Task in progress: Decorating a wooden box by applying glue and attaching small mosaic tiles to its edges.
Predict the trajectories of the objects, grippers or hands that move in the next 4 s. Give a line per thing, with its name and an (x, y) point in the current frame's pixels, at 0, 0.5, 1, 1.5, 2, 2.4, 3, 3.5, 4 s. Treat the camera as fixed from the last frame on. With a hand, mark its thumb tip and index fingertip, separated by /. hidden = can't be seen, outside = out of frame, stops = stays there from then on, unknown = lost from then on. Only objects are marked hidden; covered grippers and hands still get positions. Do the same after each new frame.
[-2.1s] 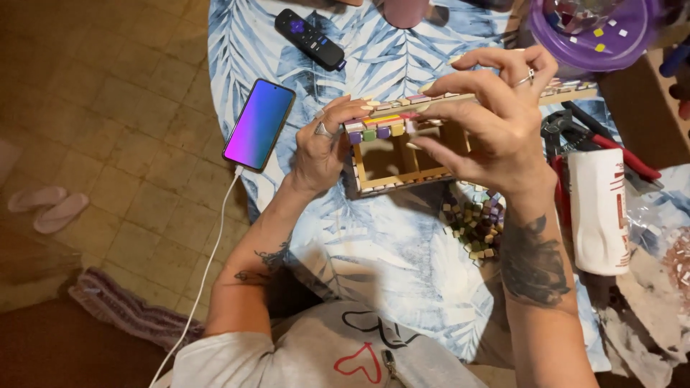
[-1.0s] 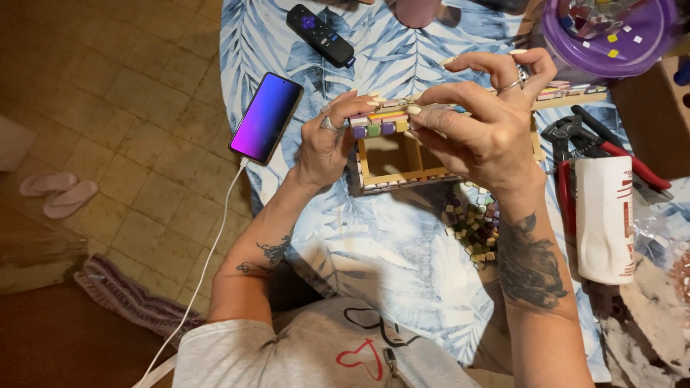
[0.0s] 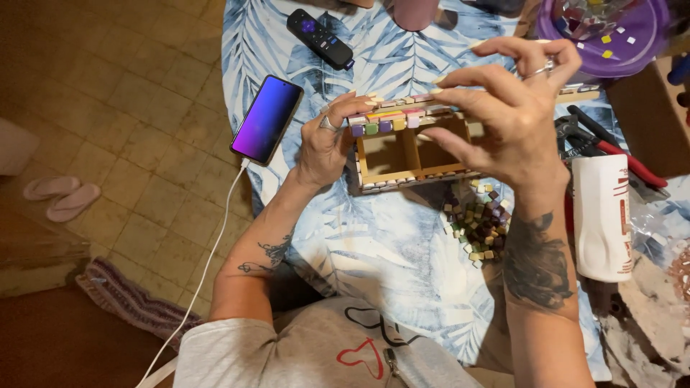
pale pink mosaic tile: (413, 122) (413, 123) (412, 124) (412, 161) (412, 161) (412, 161) (412, 161) (412, 149) (411, 145)
left hand: (357, 130)/(365, 105) (356, 130)/(366, 105) (357, 129)/(365, 106) (358, 134)/(362, 109) (355, 139)/(363, 117) (351, 142)/(366, 124) (353, 138)/(365, 115) stops
right hand: (418, 130)/(434, 91) (404, 126)/(412, 114) (403, 123)/(413, 116) (529, 77)/(540, 78) (614, 81)/(584, 92) (627, 77)/(601, 80) (415, 159)/(422, 119) (401, 133)/(409, 124) (401, 133)/(410, 128)

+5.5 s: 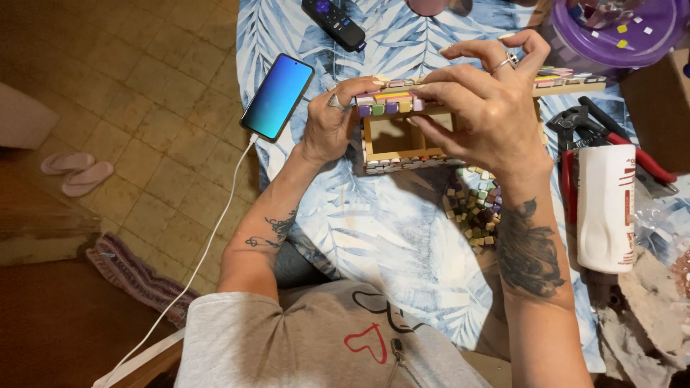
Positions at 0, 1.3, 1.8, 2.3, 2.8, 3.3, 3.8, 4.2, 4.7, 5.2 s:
wooden mosaic box with hinged lid: (444, 126) (458, 122) (461, 118) (457, 118) (451, 103) (434, 100) stops
cream mosaic tile: hidden hidden hidden (475, 175) (479, 167) (443, 68) (441, 60) (433, 60) stops
left hand: (362, 108)/(372, 85) (367, 84)/(378, 71) (376, 77)/(385, 69) (371, 82)/(376, 68) (367, 83)/(377, 68) (357, 75)/(374, 63) stops
right hand: (407, 108)/(419, 87) (595, 137)/(595, 138) (503, 186)/(506, 174) (478, 171)/(485, 165) (480, 173)/(490, 167) (443, 70)/(457, 54) (443, 65)/(451, 49) (434, 64)/(445, 48) (431, 57)/(434, 38) (423, 60)/(434, 44)

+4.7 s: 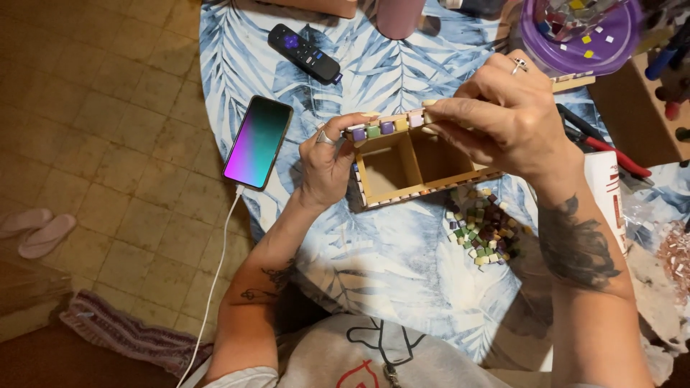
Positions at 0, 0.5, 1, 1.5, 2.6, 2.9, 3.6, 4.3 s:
wooden mosaic box with hinged lid: (433, 153) (436, 153) (439, 154) (440, 155) (455, 157) (452, 157) (459, 156) (449, 152)
left hand: (353, 140)/(364, 120) (356, 143)/(364, 118) (356, 142)/(366, 118) (356, 141)/(366, 118) (366, 141)/(367, 122) (365, 138)/(366, 120) (368, 134)/(375, 121) (366, 140)/(370, 119)
right hand: (428, 115)/(430, 99) (421, 119)/(430, 104) (422, 123)/(429, 106) (423, 122)/(435, 101) (539, 222)/(535, 196) (531, 215)/(537, 199) (484, 216)/(495, 209) (514, 186)/(523, 183)

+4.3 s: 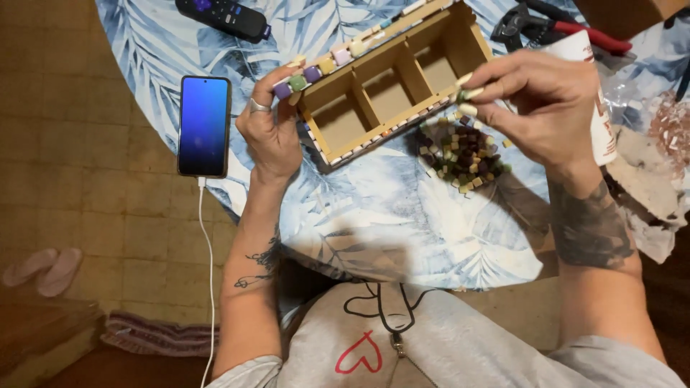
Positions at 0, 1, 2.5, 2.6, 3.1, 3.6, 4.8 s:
wooden mosaic box with hinged lid: (388, 84) (373, 89) (369, 91) (369, 91) (371, 92) (373, 92) (377, 93)
green mosaic tile: (464, 96) (382, 39) (375, 40) (375, 39) (364, 46) stops
right hand: (465, 103)/(474, 96) (385, 38)/outside (382, 37)/outside (379, 37)/outside (370, 48)/outside (368, 44)/outside (361, 50)/(362, 26)

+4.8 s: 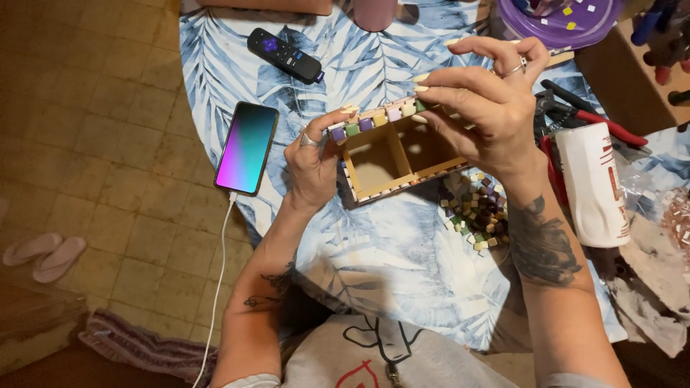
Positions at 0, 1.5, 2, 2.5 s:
green mosaic tile: (420, 106) (428, 122) stops
left hand: (338, 139)/(343, 115) (348, 145)/(347, 122) (346, 150)/(349, 123) (346, 151)/(349, 124)
right hand: (417, 108)/(422, 90) (430, 125)/(423, 113) (428, 128)/(429, 119) (435, 129)/(427, 121)

